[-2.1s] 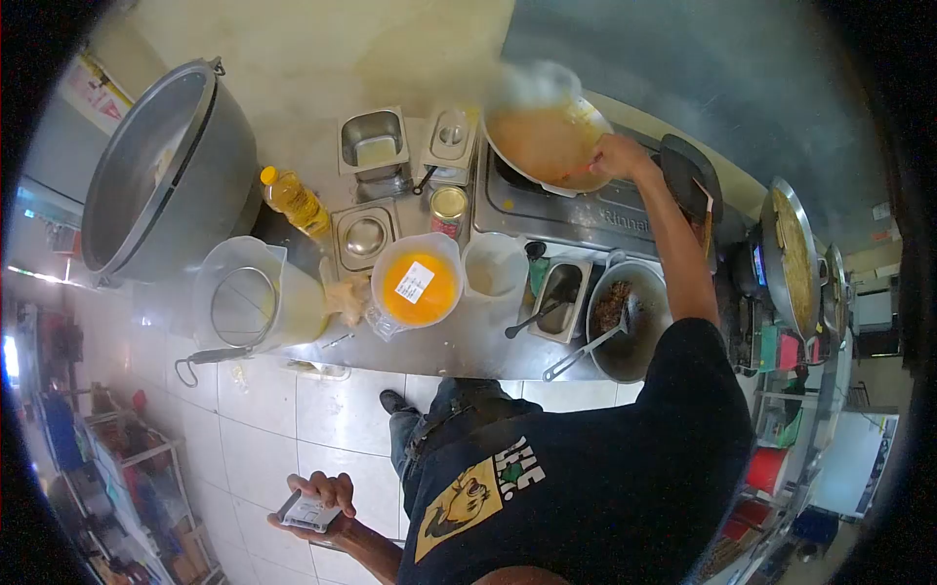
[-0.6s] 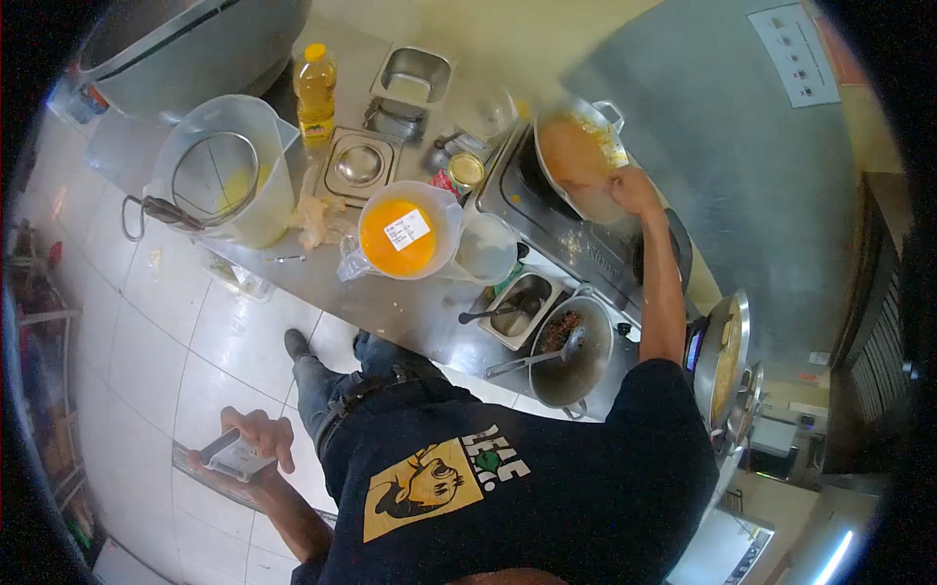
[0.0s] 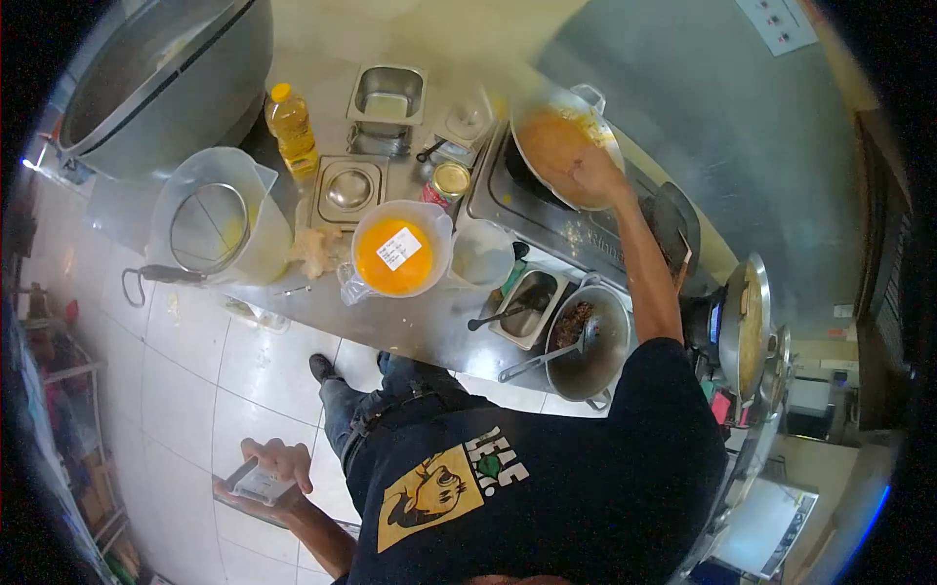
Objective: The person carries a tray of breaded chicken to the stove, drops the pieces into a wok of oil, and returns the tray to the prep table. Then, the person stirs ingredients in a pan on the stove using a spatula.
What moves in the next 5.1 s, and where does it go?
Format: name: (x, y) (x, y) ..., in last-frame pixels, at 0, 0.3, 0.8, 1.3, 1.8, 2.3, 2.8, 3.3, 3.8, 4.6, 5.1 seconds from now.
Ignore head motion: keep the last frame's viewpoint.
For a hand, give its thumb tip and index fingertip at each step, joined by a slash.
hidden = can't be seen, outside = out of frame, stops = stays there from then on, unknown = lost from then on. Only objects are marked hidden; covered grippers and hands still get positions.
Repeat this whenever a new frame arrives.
red spatula: (577, 165) (606, 151) (595, 185) (610, 154) (585, 186) (582, 194) (567, 181) (581, 154) (561, 172) (578, 161) (582, 156)
small gray-white box: (262, 483) (254, 479) (258, 461) (272, 417) (300, 449) (295, 433) (296, 440) (295, 438) (297, 436) (302, 445) (300, 444)
left hand: (213, 478)/(263, 460) (203, 474)/(258, 454) (201, 454)/(262, 433) (228, 402)/(281, 383) (273, 434)/(297, 436) (270, 418)/(292, 418) (273, 426)/(296, 426) (271, 424)/(292, 424) (274, 422)/(296, 422) (277, 432)/(306, 432) (276, 432)/(307, 432)
right hand: (576, 166)/(577, 166) (620, 153)/(624, 155) (610, 181)/(607, 181) (608, 160)/(612, 162) (580, 174)/(581, 175) (588, 184)/(590, 181) (577, 184)/(576, 183) (591, 154)/(593, 170) (567, 170)/(568, 172) (575, 156)/(577, 154) (580, 153)/(583, 151)

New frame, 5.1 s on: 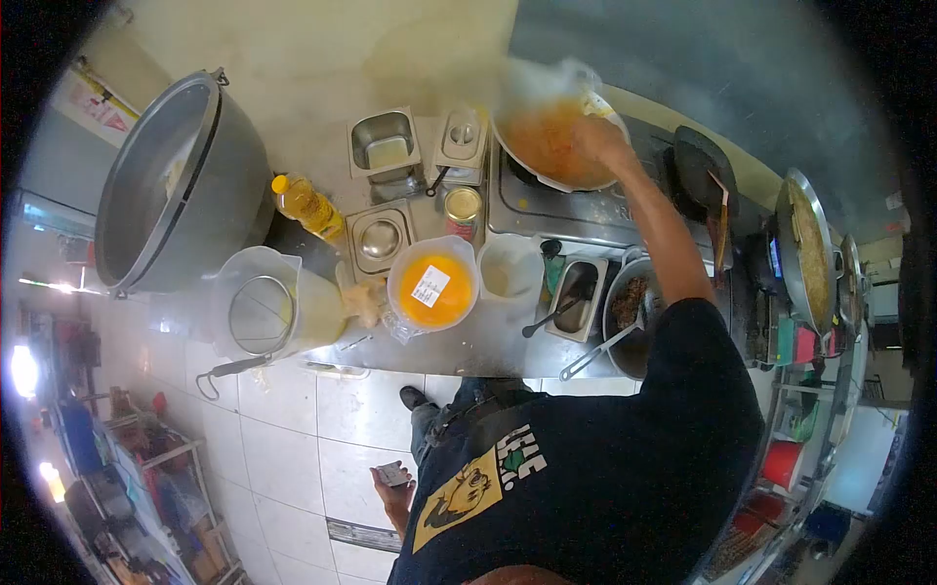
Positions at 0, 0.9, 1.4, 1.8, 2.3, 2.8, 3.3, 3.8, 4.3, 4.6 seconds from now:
red spatula: (574, 137) (574, 141) (567, 133) (570, 141) (561, 143) (566, 137) (566, 144) (606, 135) (590, 163) (558, 155)
right hand: (571, 136)/(574, 133) (575, 141)/(579, 139) (571, 138)/(579, 137) (568, 133)/(576, 133) (564, 141)/(567, 139) (570, 137)/(571, 137) (569, 145)/(574, 140) (631, 139)/(638, 146) (592, 160)/(598, 159) (565, 153)/(571, 156)

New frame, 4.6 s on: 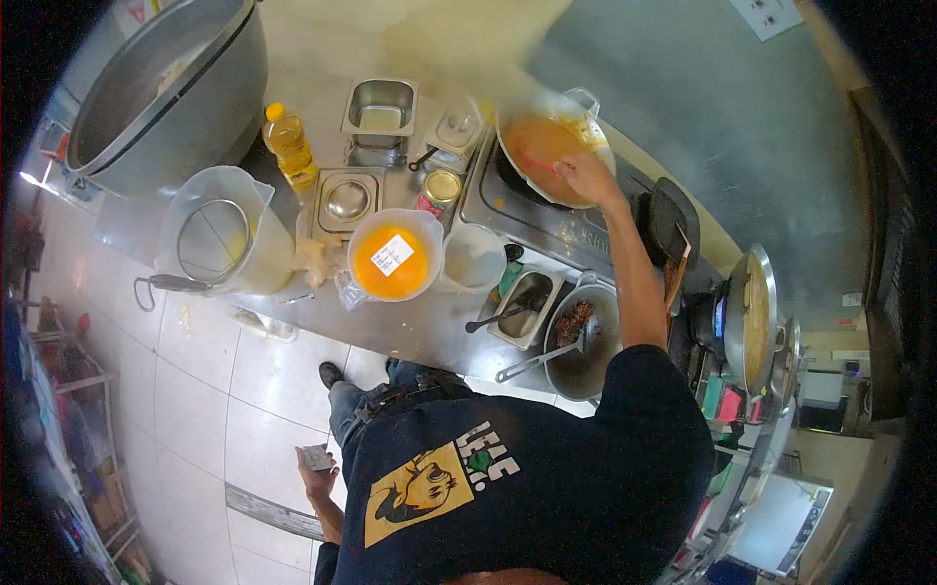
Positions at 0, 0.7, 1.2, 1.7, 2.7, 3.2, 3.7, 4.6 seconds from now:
red spatula: (550, 167) (557, 174) (571, 150) (561, 145) (571, 151) (557, 143) (581, 179) (611, 149)
right hand: (558, 166)/(562, 171) (581, 176)/(585, 181) (584, 148)/(586, 151) (566, 154)/(568, 156) (570, 144)/(573, 146) (556, 146)/(562, 147) (585, 177)/(596, 175) (629, 158)/(633, 154)

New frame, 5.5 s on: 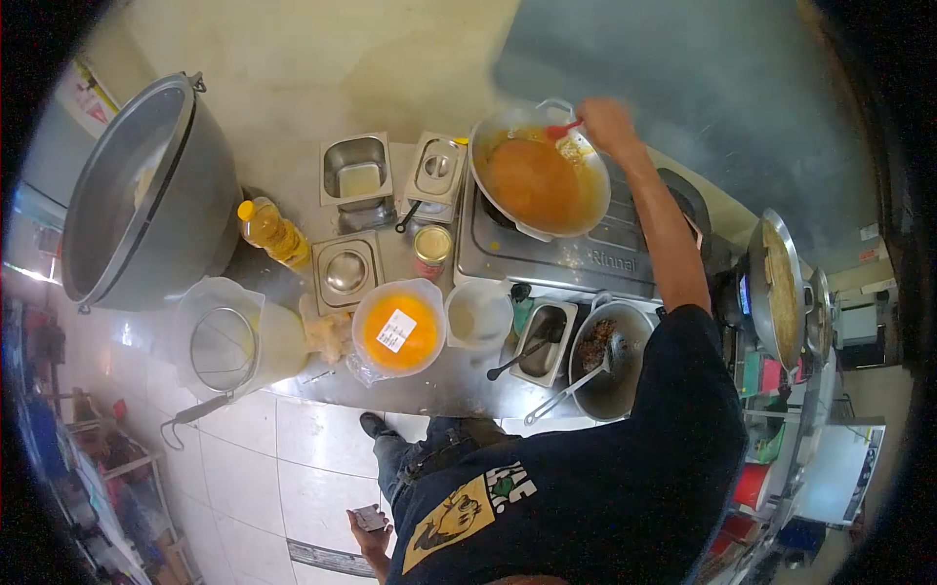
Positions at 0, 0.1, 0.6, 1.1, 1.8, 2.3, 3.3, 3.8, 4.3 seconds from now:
red spatula: (568, 127) (564, 135) (542, 132) (527, 135) (548, 107) (559, 117) (540, 116) (560, 119) (553, 113)
right hand: (585, 123)/(583, 123) (582, 122)/(581, 122) (559, 113)/(557, 111) (546, 115)/(544, 114) (581, 97)/(580, 91) (590, 121)/(593, 114) (578, 112)/(577, 110) (586, 107)/(589, 104) (572, 98)/(572, 95)

